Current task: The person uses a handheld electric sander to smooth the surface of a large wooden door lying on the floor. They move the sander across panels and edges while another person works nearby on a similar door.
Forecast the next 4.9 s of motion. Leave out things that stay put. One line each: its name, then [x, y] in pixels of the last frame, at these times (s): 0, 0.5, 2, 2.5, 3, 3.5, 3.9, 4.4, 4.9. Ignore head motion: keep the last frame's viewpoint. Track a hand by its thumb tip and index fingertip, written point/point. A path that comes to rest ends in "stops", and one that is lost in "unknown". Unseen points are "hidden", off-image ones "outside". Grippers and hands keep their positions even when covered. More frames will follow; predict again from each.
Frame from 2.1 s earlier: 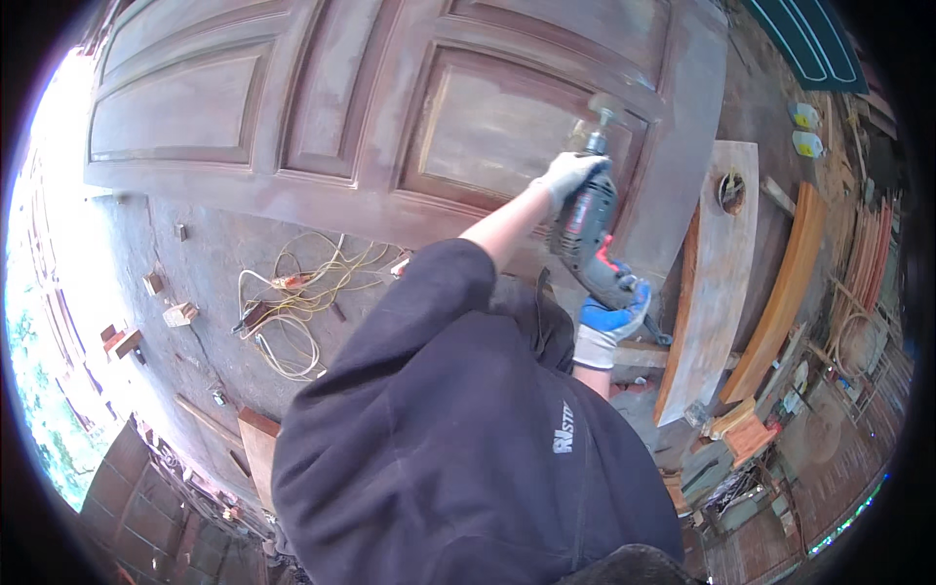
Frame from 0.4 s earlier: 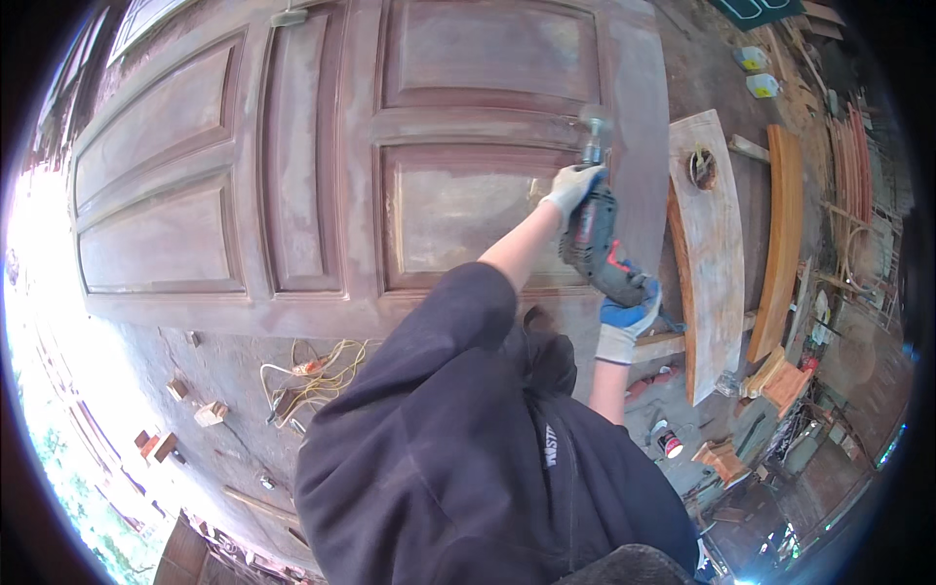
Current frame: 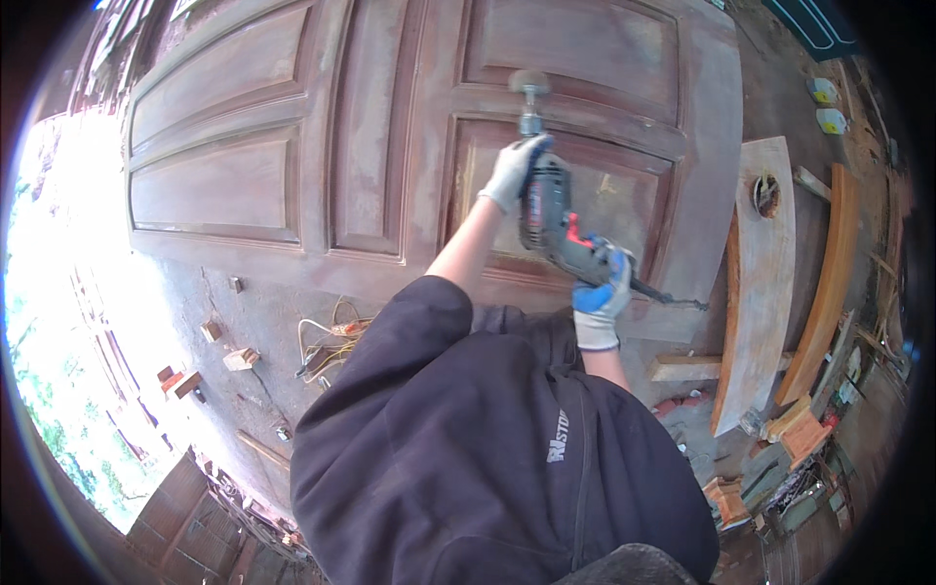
gray electric drill with sanding wheel: [546, 205] [523, 198] [620, 288] [506, 243] [490, 223] [509, 221] [512, 218] [577, 267] [540, 257]
left hand: [545, 139]/[549, 142] [516, 132]/[519, 141] [633, 224]/[628, 227] [493, 174]/[497, 179] [481, 157]/[485, 161] [491, 159]/[492, 163] [487, 157]/[492, 159] [581, 204]/[581, 208] [531, 188]/[535, 190]
right hand: [616, 253]/[609, 255] [590, 240]/[583, 244] [659, 351]/[649, 350] [571, 275]/[565, 280] [564, 257]/[556, 263] [588, 248]/[581, 256] [596, 234]/[592, 242] [641, 321]/[631, 319] [614, 297]/[606, 299]

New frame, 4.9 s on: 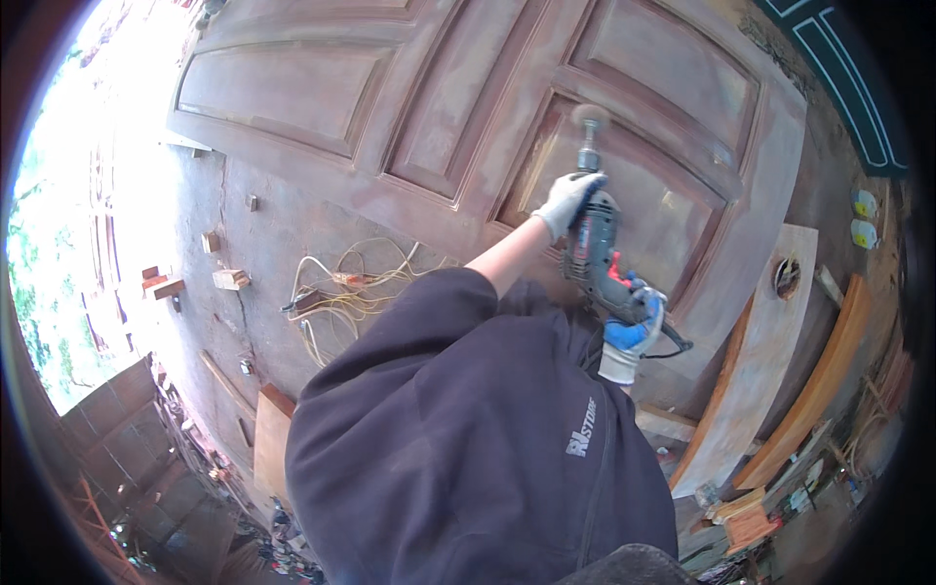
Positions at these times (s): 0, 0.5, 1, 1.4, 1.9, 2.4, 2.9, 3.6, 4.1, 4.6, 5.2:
gray electric drill with sanding wheel: [594, 241] [610, 220] [578, 262] [577, 307] [572, 313] [648, 329] [635, 278] [686, 293] [645, 213] [711, 270] [688, 288]
left hand: [603, 177]/[603, 182] [630, 161]/[623, 166] [575, 201]/[577, 205] [556, 247]/[559, 247] [551, 253]/[556, 254] [669, 271]/[664, 273] [648, 214]/[643, 218] [712, 239]/[703, 245] [664, 157]/[660, 168] [740, 225]/[727, 231] [711, 233]/[708, 246]
right hand: [654, 298]/[647, 299] [669, 278]/[656, 277] [651, 309]/[641, 313] [658, 317]/[650, 327] [645, 331]/[641, 335] [691, 383]/[682, 381] [686, 325]/[678, 327] [725, 361]/[717, 355] [701, 271]/[693, 275] [744, 334]/[734, 333] [730, 354]/[719, 354]

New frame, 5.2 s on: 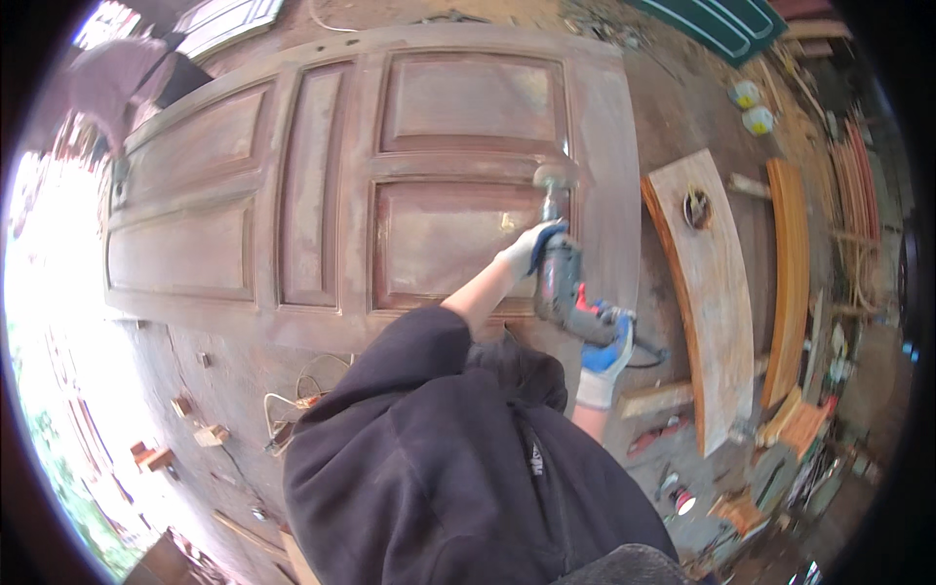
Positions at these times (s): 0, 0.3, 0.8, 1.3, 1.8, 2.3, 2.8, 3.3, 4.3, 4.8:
gray electric drill with sanding wheel: [557, 281] [452, 352] [425, 446] [388, 447] [325, 448] [254, 387] [240, 344] [224, 355] [182, 369] [195, 388]
left hand: [561, 223]/[567, 234] [412, 303]/[431, 301] [383, 439]/[391, 426] [358, 440]/[363, 428] [319, 441]/[320, 431] [245, 373]/[249, 364] [237, 300]/[247, 301] [221, 313]/[230, 314] [171, 343]/[173, 341] [175, 381]/[177, 375]
right hand: [623, 314]/[613, 320] [549, 347]/[539, 354] [469, 418]/[458, 410] [411, 437]/[399, 425] [314, 437]/[313, 433] [255, 363]/[259, 361] [253, 370]/[254, 372] [237, 381]/[239, 380] [218, 319]/[217, 299] [246, 275]/[234, 262]

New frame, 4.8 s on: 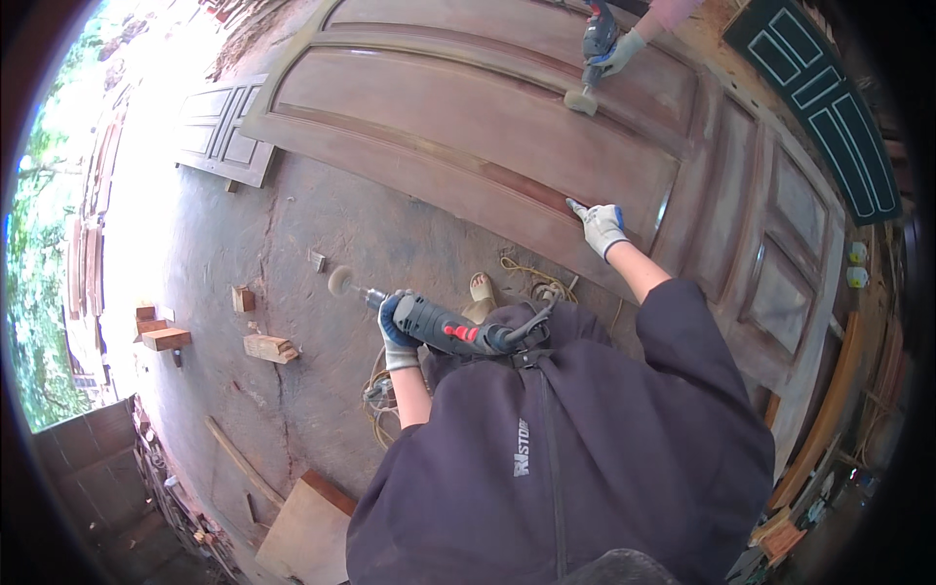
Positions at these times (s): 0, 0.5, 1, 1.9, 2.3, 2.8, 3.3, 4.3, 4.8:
gray electric drill with sanding wheel: [433, 325] [426, 334] [403, 329] [314, 207] [300, 184] [255, 177] [249, 176] [299, 206] [295, 206]
left hand: [391, 299]/[399, 292] [388, 314]/[394, 309] [373, 313]/[378, 310] [301, 186]/[308, 187] [306, 154]/[315, 158] [273, 145]/[281, 150] [270, 143]/[278, 148] [327, 169]/[338, 176] [321, 170]/[329, 174]
right hand: [591, 222]/[571, 197] [591, 225]/[583, 210] [465, 326]/[438, 306] [359, 166]/[354, 176] [331, 168]/[326, 180] [263, 184]/[254, 192] [252, 191]/[245, 197] [304, 242]/[296, 244] [308, 237]/[300, 239]

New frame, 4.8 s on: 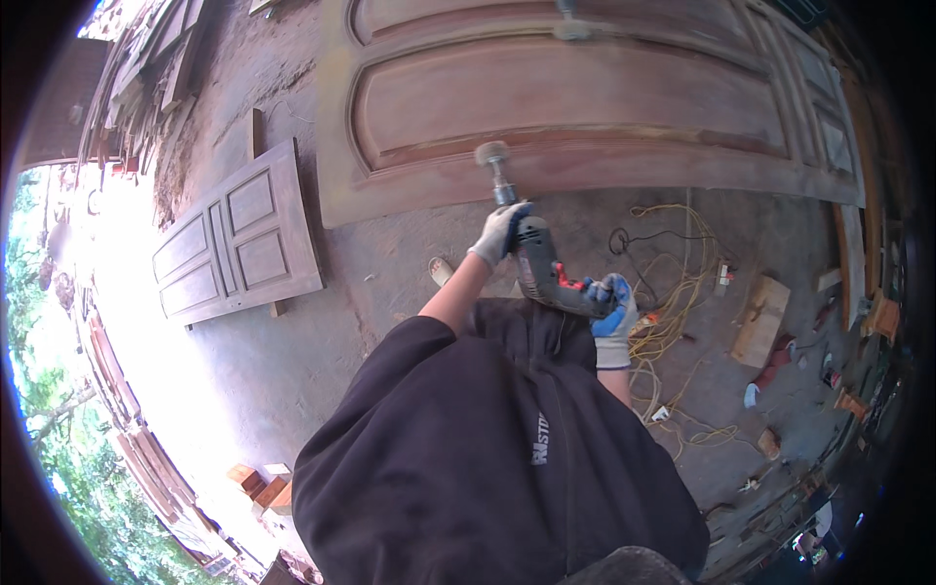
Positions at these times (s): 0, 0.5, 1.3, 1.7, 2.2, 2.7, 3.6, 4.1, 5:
gray electric drill with sanding wheel: [537, 260] [610, 237] [522, 243] [423, 244] [436, 252] [494, 237] [584, 226] [549, 230] [739, 225]
left hand: [526, 203]/[530, 204] [608, 182]/[608, 189] [509, 186]/[525, 203] [401, 192]/[426, 203] [422, 199]/[442, 211] [482, 183]/[502, 197] [564, 171]/[580, 187] [521, 181]/[539, 191] [730, 178]/[722, 199]
right hand: [622, 278]/[609, 288] [684, 272]/[672, 276] [597, 277]/[581, 283] [496, 244]/[485, 256] [513, 265]/[499, 275] [576, 259]/[562, 267] [650, 252]/[639, 258] [625, 247]/[614, 257] [786, 259]/[780, 261]

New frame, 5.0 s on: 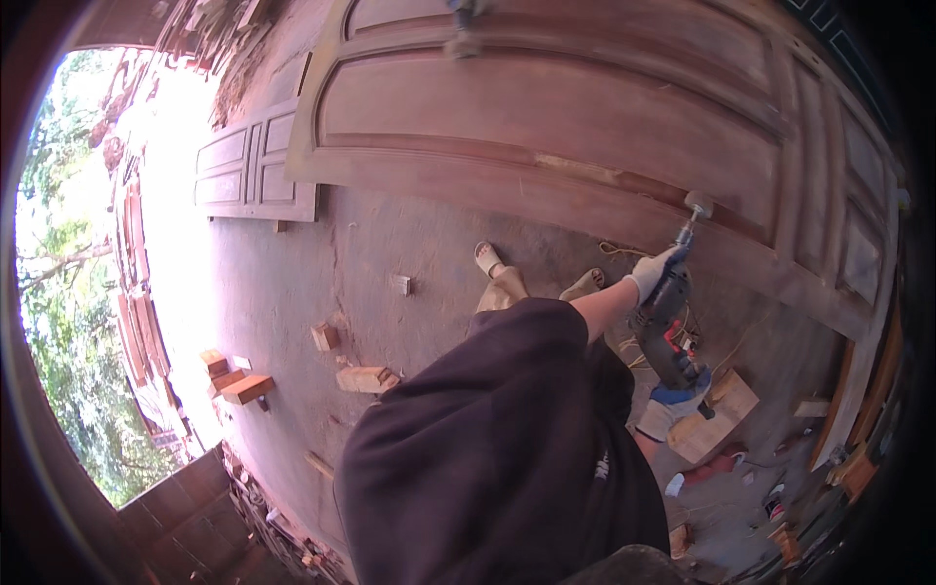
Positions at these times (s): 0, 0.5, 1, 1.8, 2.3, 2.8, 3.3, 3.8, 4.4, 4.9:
gray electric drill with sanding wheel: [663, 304] [575, 274] [637, 297] [659, 304] [711, 325] [738, 331] [705, 318] [722, 317] [724, 196] [750, 213]
left hand: [676, 246]/[667, 268] [557, 217]/[577, 235] [639, 238]/[634, 263] [659, 244]/[660, 265] [707, 267]/[710, 284] [742, 274]/[736, 293] [691, 260]/[695, 273] [716, 254]/[720, 270] [723, 145]/[719, 161] [759, 165]/[749, 181]
right hand: [704, 370]/[694, 368] [653, 308]/[641, 317] [694, 355]/[683, 359] [712, 361]/[698, 365] [757, 375]/[746, 378] [780, 381]/[772, 383] [764, 355]/[755, 358] [780, 351]/[770, 355] [787, 236]/[778, 240] [803, 262]/[796, 264]

